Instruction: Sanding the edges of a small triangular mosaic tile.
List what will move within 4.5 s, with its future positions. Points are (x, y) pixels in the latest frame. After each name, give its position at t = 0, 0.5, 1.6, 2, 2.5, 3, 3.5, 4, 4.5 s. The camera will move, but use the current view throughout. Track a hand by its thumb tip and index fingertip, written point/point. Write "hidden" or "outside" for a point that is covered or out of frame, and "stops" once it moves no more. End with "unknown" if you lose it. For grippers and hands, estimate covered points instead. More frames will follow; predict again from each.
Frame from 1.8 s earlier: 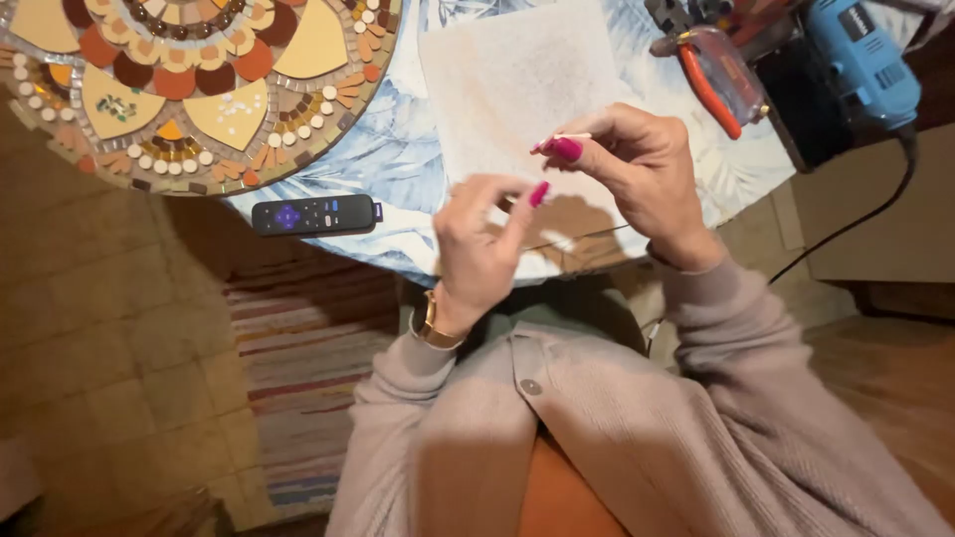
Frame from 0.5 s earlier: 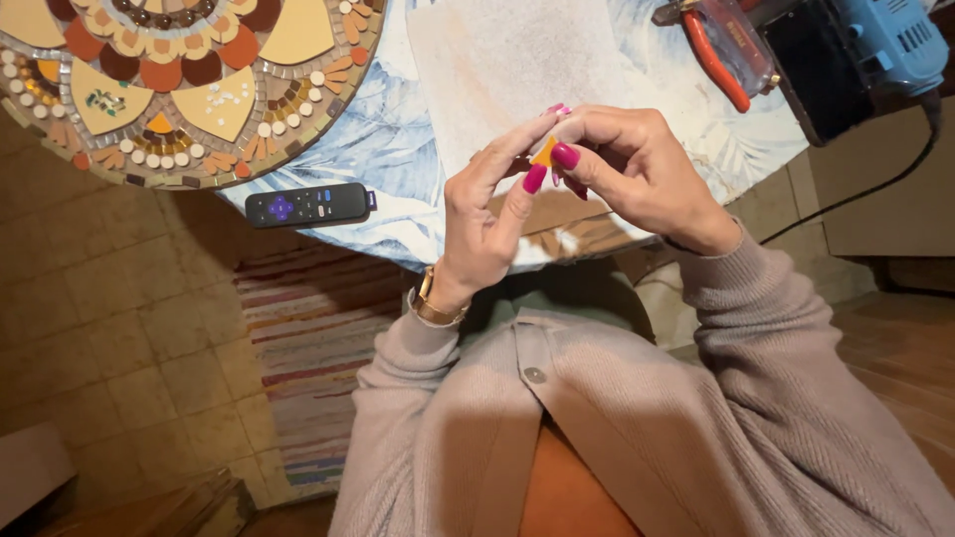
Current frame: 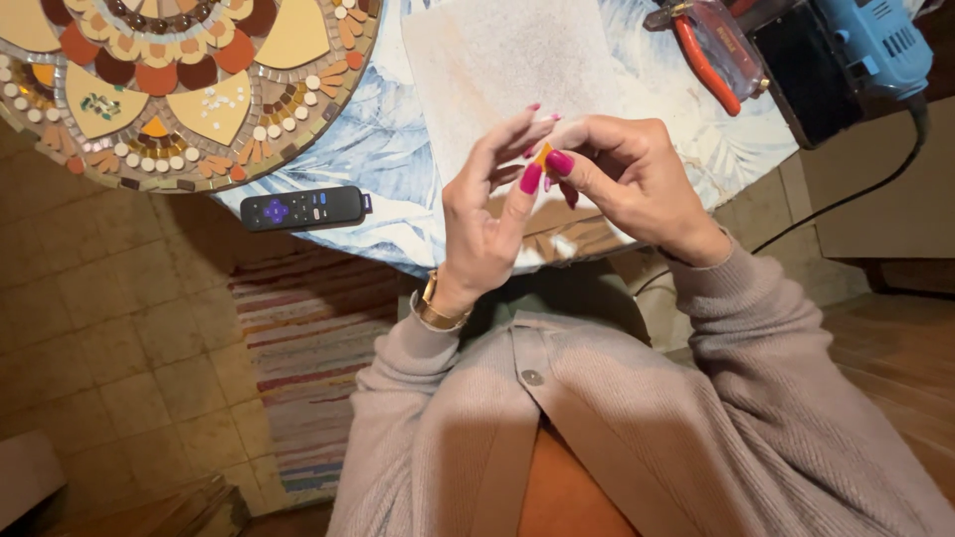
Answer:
small orange triangular mosaic tile: (542, 155) (540, 151) (522, 163) (527, 170) (532, 178) (531, 179) (534, 173) (550, 185) (558, 178)
left hand: (540, 171)/(536, 108) (525, 152)/(545, 150) (510, 164)/(518, 177) (515, 170)/(523, 183) (521, 170)/(529, 187) (519, 170)/(531, 186) (521, 173)/(528, 187) (538, 184)/(557, 204) (543, 182)/(568, 199)
right hand: (552, 157)/(542, 169) (544, 151)/(549, 154) (579, 236)/(580, 144) (579, 227)/(582, 144) (562, 225)/(561, 154) (566, 193)/(569, 153) (551, 200)/(562, 142) (554, 159)/(554, 186) (568, 169)/(546, 170)

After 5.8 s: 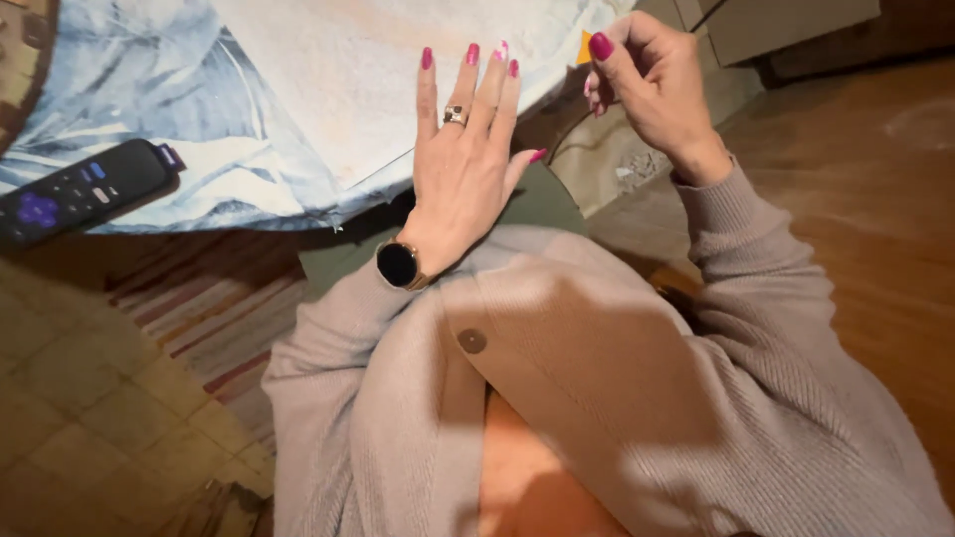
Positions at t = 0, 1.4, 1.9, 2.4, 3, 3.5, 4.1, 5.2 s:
left hand: (536, 149)/(511, 70) (557, 107)/(568, 69) stops
right hand: (594, 43)/(597, 62) (596, 54)/(602, 62) (597, 53)/(608, 64) (603, 52)/(610, 60) (604, 60)/(610, 68) (601, 56)/(608, 67) (603, 45)/(604, 56) (603, 55)/(606, 68)

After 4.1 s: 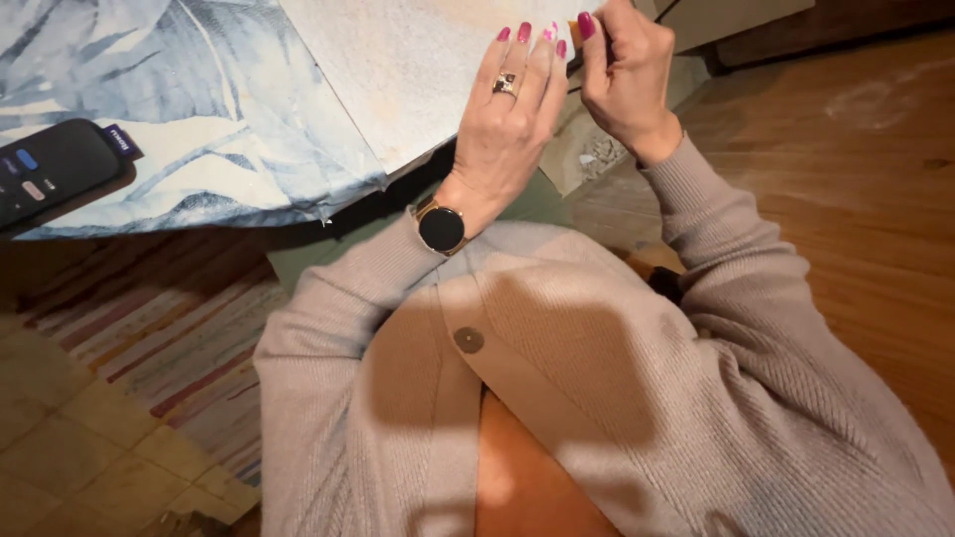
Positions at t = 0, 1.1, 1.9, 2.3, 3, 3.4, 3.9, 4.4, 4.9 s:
small orange triangular mosaic tile: (576, 28) (576, 41) (599, 48) (611, 51) (583, 36) (586, 48) (590, 67) (580, 79) (579, 88)
left hand: (542, 90)/(554, 47) (545, 89)/(556, 44) (543, 94)/(561, 47) (542, 94)/(558, 47) (543, 92)/(555, 47) (538, 98)/(554, 47) (543, 100)/(552, 24) (547, 97)/(578, 45) (557, 106)/(564, 82)
right hand: (588, 20)/(589, 33) (588, 32)/(592, 47) (591, 51)/(595, 57) (623, 32)/(623, 61) (594, 19)/(593, 41) (590, 51)/(601, 67) (610, 54)/(600, 82) (594, 66)/(589, 92) (593, 66)/(590, 91)

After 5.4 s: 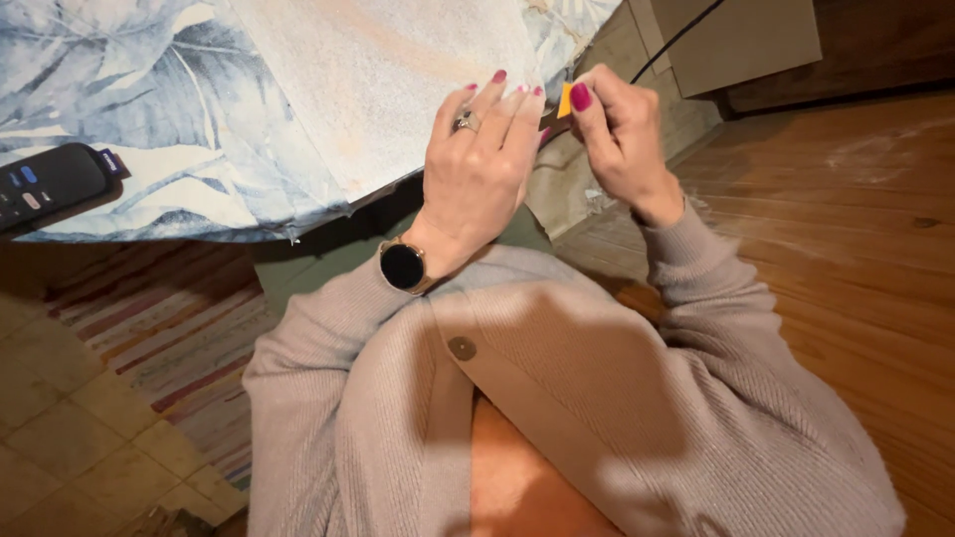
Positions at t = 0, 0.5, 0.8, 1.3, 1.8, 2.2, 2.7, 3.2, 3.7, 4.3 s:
small orange triangular mosaic tile: (566, 100) (543, 85) (540, 88) hidden hidden hidden hidden hidden hidden (571, 80)
left hand: (534, 126)/(535, 89) (510, 139)/(521, 87) (513, 138)/(522, 99) (518, 124)/(524, 97) (516, 115)/(523, 88) (522, 115)/(524, 103) stops
right hand: (574, 92)/(574, 120) (555, 87)/(559, 99) (552, 90)/(555, 97) (557, 89)/(559, 100) (559, 91)/(549, 82) (563, 84)/(563, 90) (569, 82)/(567, 88) (565, 81)/(569, 89) (563, 81)/(570, 88) (579, 75)/(579, 94)

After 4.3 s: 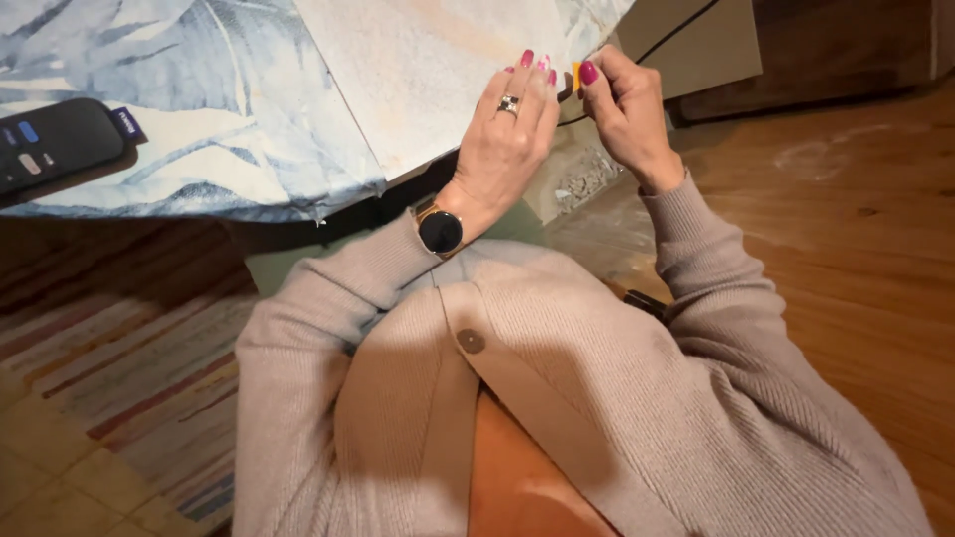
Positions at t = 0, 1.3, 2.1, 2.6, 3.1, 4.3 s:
small orange triangular mosaic tile: (576, 76) (560, 57) (556, 72) (558, 74) hidden (545, 84)
left hand: (532, 111)/(543, 79) (536, 115)/(542, 81) (531, 113)/(536, 91) (534, 113)/(542, 92) (535, 111)/(542, 94) (513, 132)/(502, 34)
right hand: (585, 71)/(583, 90) (571, 55)/(577, 76) (568, 73)/(571, 90) (569, 77)/(570, 92) (572, 68)/(575, 81) (559, 86)/(555, 112)

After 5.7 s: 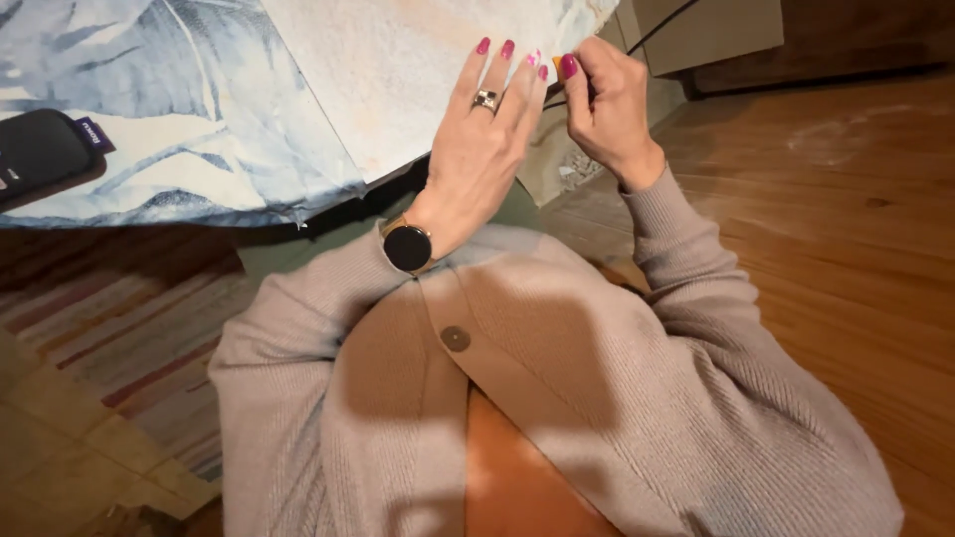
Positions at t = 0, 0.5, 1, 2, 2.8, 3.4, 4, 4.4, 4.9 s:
small orange triangular mosaic tile: (558, 64) hidden hidden (586, 76) (570, 59) (566, 58) (546, 29) outside outside
left hand: (510, 132)/(542, 65) (518, 126)/(541, 67) (523, 125)/(543, 65) (527, 127)/(548, 64) (522, 130)/(549, 66) (521, 124)/(547, 63) (523, 128)/(547, 68) (512, 89)/outside outside
right hand: (569, 65)/(566, 72) (570, 76)/(567, 74) (573, 78)/(572, 73) (595, 71)/(592, 92) (584, 52)/(581, 70) (577, 64)/(581, 76) (572, 58)/(578, 68) (544, 4)/(527, 34) outside

